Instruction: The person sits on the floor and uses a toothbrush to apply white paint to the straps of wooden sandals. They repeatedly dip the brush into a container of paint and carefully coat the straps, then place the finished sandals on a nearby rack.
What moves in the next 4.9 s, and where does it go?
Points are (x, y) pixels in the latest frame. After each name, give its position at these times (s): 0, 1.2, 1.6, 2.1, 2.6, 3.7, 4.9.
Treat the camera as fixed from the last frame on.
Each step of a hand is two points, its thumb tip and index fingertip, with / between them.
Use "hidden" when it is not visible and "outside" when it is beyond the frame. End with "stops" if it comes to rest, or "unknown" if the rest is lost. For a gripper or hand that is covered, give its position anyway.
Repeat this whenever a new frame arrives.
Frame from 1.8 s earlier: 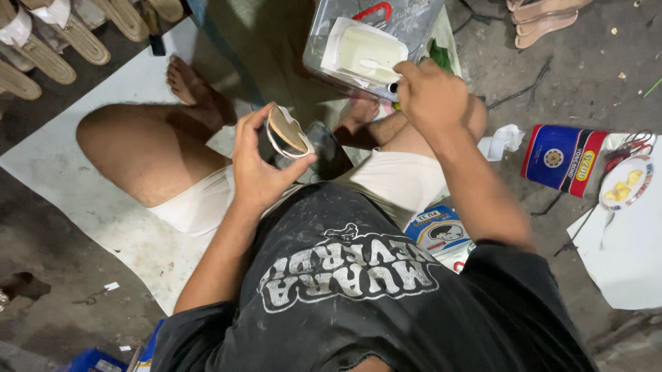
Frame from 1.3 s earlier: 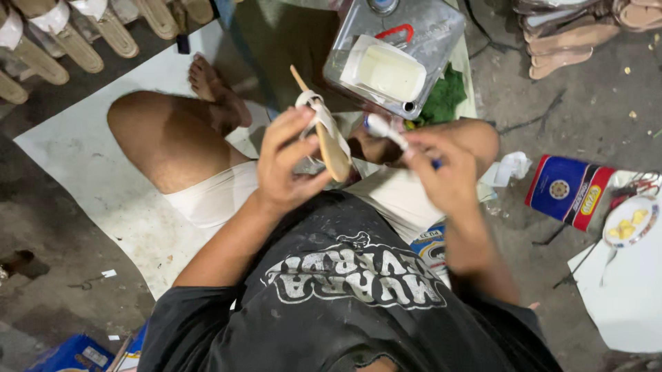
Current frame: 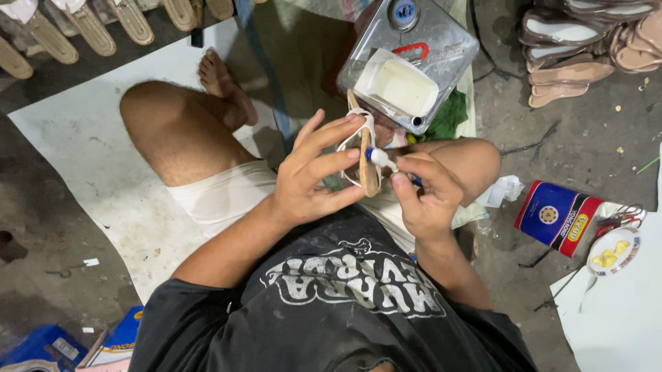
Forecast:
white and blue toothbrush: (397, 169) (411, 170) (417, 176) (406, 154) (408, 155) (404, 168) (399, 165)
tan sandal with white straps: (364, 145) (371, 181) (377, 187) (362, 167) (366, 169) (360, 177) (327, 114)
left hand: (366, 191)/(355, 152) (366, 229)/(367, 127) (366, 226)/(373, 130) (339, 163)/(345, 113) (349, 167)/(355, 117) (324, 159)/(340, 116) (318, 125)/(338, 85)
right hand: (397, 173)/(402, 160) (417, 169)/(418, 158) (424, 168)/(424, 163) (404, 154)/(413, 148) (411, 155)/(414, 145) (404, 160)/(411, 157) (369, 177)/(365, 162)

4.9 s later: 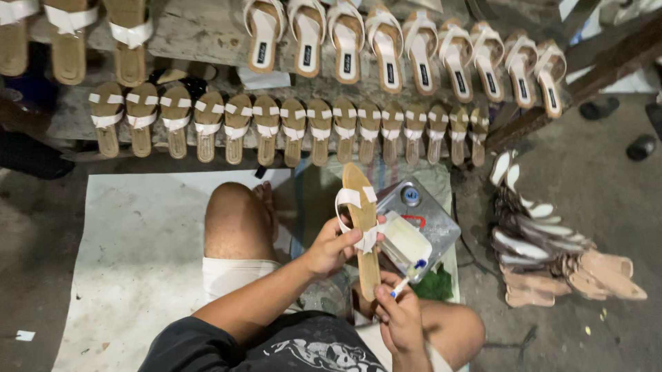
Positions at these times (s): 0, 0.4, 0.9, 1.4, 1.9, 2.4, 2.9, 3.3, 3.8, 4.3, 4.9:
white and blue toothbrush: (403, 283) (396, 276) (440, 238) (439, 258) (403, 251) (402, 264) (396, 269) (397, 272) (400, 268) (398, 267) (401, 288)
tan sandal with white straps: (363, 227) (352, 236) (349, 260) (350, 236) (376, 252) (375, 244) (369, 233) (363, 223) (365, 231) (369, 237) (365, 225)
left hand: (357, 231)/(373, 213) (346, 225)/(359, 229) (344, 251)/(356, 254) (342, 224)/(356, 230) (362, 249)/(377, 253) (364, 245)/(373, 252) (359, 233)/(368, 239) (355, 228)/(365, 230) (360, 238)/(367, 240) (362, 238)/(369, 243) (355, 220)/(366, 224)
right hand: (379, 288)/(377, 276) (390, 287)/(388, 275) (441, 242)/(442, 237) (440, 254)/(440, 250) (403, 256)/(406, 249) (403, 267)/(407, 261) (398, 270)/(402, 264) (399, 272)/(401, 265) (403, 269)/(405, 263) (399, 269)/(403, 263) (397, 289)/(404, 281)

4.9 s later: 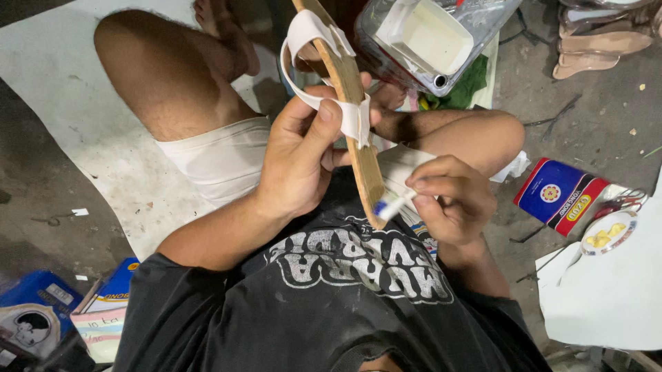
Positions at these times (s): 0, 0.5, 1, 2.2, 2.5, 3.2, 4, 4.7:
white and blue toothbrush: (414, 192) (486, 174) (472, 83) (389, 165) (393, 181) (405, 173) (436, 153) (435, 150)
tan sandal with white straps: (348, 107) (396, 95) (387, 89) (356, 130) (356, 118) (378, 137) (390, 187) (361, 200)
left hand: (326, 105)/(351, 102) (379, 156)/(366, 133) (378, 137)/(359, 87) (360, 132)/(349, 143) (359, 130)/(351, 127) (376, 156)/(374, 116) (374, 224)/(398, 148) (345, 221)/(381, 142)
right hand: (408, 194)/(418, 182) (445, 143)/(466, 140) (465, 96)/(480, 80) (388, 170)/(390, 156) (391, 185)/(396, 175) (400, 174)/(405, 163) (434, 160)/(443, 152) (436, 156)/(442, 149)

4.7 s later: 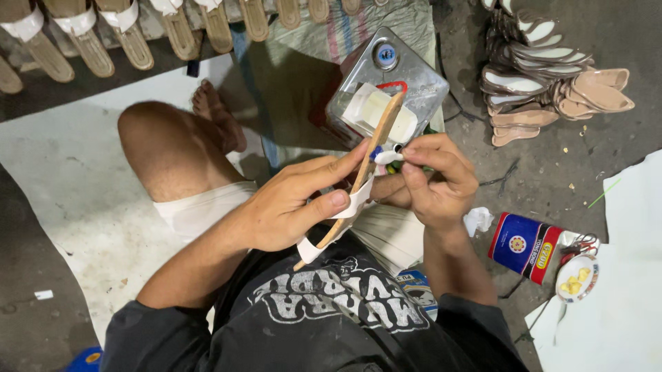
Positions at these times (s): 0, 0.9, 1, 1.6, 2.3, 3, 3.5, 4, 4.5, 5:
white and blue toothbrush: (404, 156) (413, 183) (436, 161) (432, 137) (382, 172) (418, 122) (407, 161) (381, 166) (384, 172) (384, 181)
tan sandal with white straps: (356, 184) (353, 168) (352, 163) (325, 148) (346, 146) (336, 148) (321, 146) (341, 143) (347, 143) (349, 133)
left hand: (346, 200)/(368, 141) (342, 176)/(360, 126) (337, 164)/(354, 125) (312, 147)/(320, 154) (337, 159)/(350, 162) (322, 148)/(332, 153) (307, 141)/(320, 145) (331, 148)/(342, 154) (339, 148)/(350, 155) (343, 139)/(354, 146)
right hand: (406, 161)/(410, 153) (423, 179)/(422, 168) (442, 162)/(442, 152) (426, 135)/(425, 128) (382, 173)/(385, 167) (419, 122)/(418, 114) (409, 162)/(407, 154) (379, 171)/(381, 164) (385, 172)/(387, 165) (384, 180)/(387, 174)

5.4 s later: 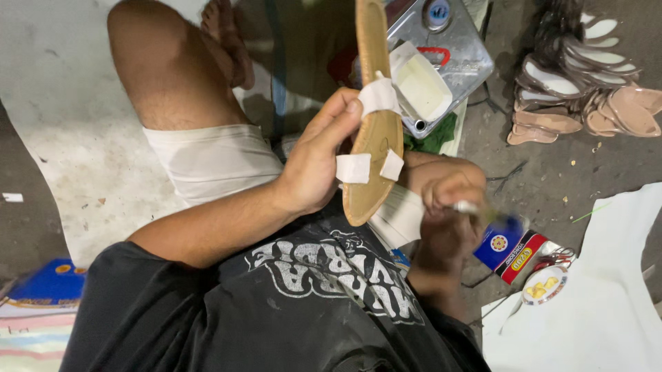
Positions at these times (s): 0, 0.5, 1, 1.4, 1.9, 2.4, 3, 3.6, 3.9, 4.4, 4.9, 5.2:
white and blue toothbrush: (471, 210) (487, 144) (512, 149) (467, 157) (442, 157) (430, 161) (343, 163) (337, 160) (335, 162) (350, 164) (394, 106) (424, 126)
tan sandal with white straps: (374, 112) (378, 141) (398, 162) outside hidden hidden outside outside outside outside outside hidden
tan sandal with white straps: hidden hidden hidden hidden hidden hidden hidden hidden hidden hidden outside (422, 78)
left hand: (355, 106)/(372, 117) (374, 184)/(378, 155) (369, 191)/(434, 116) outside unknown
right hand: (446, 207)/(445, 196) (466, 153)/(446, 138) (471, 158)/(469, 156) (444, 149)/(452, 148) (423, 144)/(434, 149) (409, 151)/(419, 154) (338, 166)/(339, 166) (327, 158)/(328, 155) (328, 157)/(326, 153) (329, 158)/(336, 166) (367, 118)/(372, 103) (369, 147)/(391, 133)

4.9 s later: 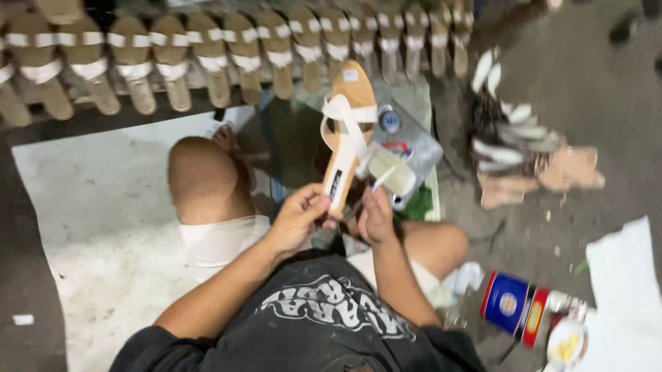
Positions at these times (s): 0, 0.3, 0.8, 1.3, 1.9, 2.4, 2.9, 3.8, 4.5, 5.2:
white and blue toothbrush: (374, 187) (399, 198) (420, 182) (424, 185) (383, 208) (386, 221) (390, 216) (410, 193) (402, 209) (397, 196)
tan sandal with white straps: (346, 139) (378, 168) (385, 159) (396, 145) (385, 143) (384, 151) (384, 171) (384, 181) (374, 173) (369, 166)
left hand: (324, 196)/(330, 193) (337, 194)/(340, 190) (349, 203)/(335, 163) (354, 198)/(337, 158) (364, 206)/(362, 185) (365, 212)/(360, 181) (371, 228)/(364, 179) (367, 215)/(378, 167) (359, 187)/(367, 151) (347, 181)/(357, 151)
right hand: (355, 197)/(358, 187) (360, 218)/(375, 206) (420, 193)/(425, 186) (428, 193)/(427, 187) (387, 217)/(390, 205) (388, 219)/(392, 211) (392, 219)/(398, 210) (414, 197)/(419, 189) (406, 209)/(409, 202) (407, 204)/(409, 197)

